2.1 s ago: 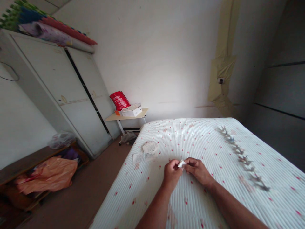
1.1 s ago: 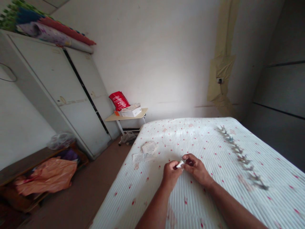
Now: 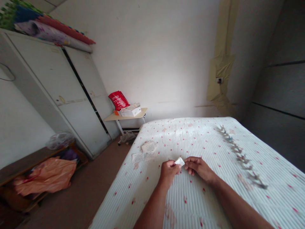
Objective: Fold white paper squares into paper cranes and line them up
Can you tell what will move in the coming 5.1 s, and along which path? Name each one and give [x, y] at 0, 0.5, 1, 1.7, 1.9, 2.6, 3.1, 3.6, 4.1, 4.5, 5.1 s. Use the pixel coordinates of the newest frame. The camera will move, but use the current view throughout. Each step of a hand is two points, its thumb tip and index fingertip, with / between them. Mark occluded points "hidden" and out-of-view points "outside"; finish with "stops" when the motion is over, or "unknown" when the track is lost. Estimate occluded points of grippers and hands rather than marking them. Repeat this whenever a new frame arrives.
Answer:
small folded white paper: [180, 162] [180, 162] [180, 163] [181, 160] [181, 160] [182, 161] [185, 168] [187, 171] stops
left hand: [181, 166]/[180, 169] [180, 166]/[179, 170] [182, 165]/[180, 171] [182, 164]/[180, 168] [181, 164]/[179, 168] [180, 165]/[178, 170] [180, 170]/[181, 174] [183, 172]/[184, 177] [182, 176]/[183, 176] [183, 182]/[185, 181] [183, 183]/[185, 179]

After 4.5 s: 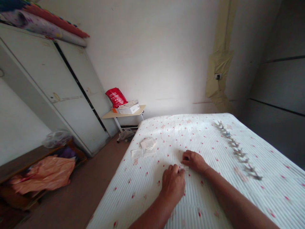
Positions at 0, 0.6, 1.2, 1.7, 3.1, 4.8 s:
right hand: [183, 161]/[184, 163] [185, 161]/[185, 161] [194, 167]/[191, 167] [193, 169]/[190, 166] [194, 168]/[189, 163] [194, 167]/[187, 163]

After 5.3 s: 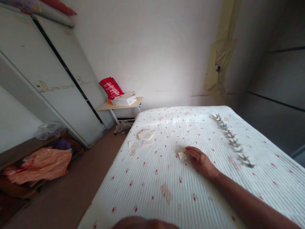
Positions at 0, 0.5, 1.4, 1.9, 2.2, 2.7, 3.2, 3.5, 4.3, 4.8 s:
right hand: [194, 159]/[184, 153] [193, 158]/[184, 152] [188, 157]/[181, 156] [186, 157]/[183, 152] [191, 159]/[183, 149] [189, 160]/[183, 156] [187, 160]/[183, 159] [186, 159]/[183, 160] [186, 156]/[184, 159] [187, 155]/[185, 158]

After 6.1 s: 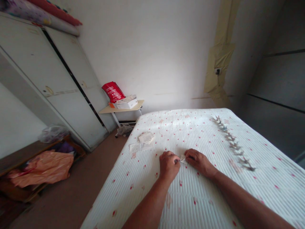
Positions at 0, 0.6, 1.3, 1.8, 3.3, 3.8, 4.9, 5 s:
left hand: [177, 162]/[180, 161] [177, 162]/[180, 160] [179, 163]/[182, 163] [182, 162]/[181, 163] [180, 166]/[183, 168] stops
right hand: [187, 158]/[186, 161] [186, 160]/[186, 164] [190, 159]/[186, 160] [196, 153]/[192, 152] [186, 159]/[185, 162] stops

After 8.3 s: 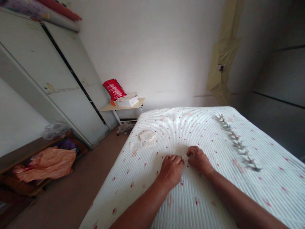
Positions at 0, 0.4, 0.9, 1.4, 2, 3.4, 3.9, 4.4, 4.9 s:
small folded white paper: [185, 158] [185, 158] [186, 158] [184, 157] [182, 157] [180, 158] stops
right hand: [193, 158]/[188, 156] [192, 158]/[188, 156] [192, 158]/[185, 152] [190, 156]/[183, 157] [191, 159]/[181, 155] [184, 159]/[183, 162] [185, 156]/[183, 160] stops

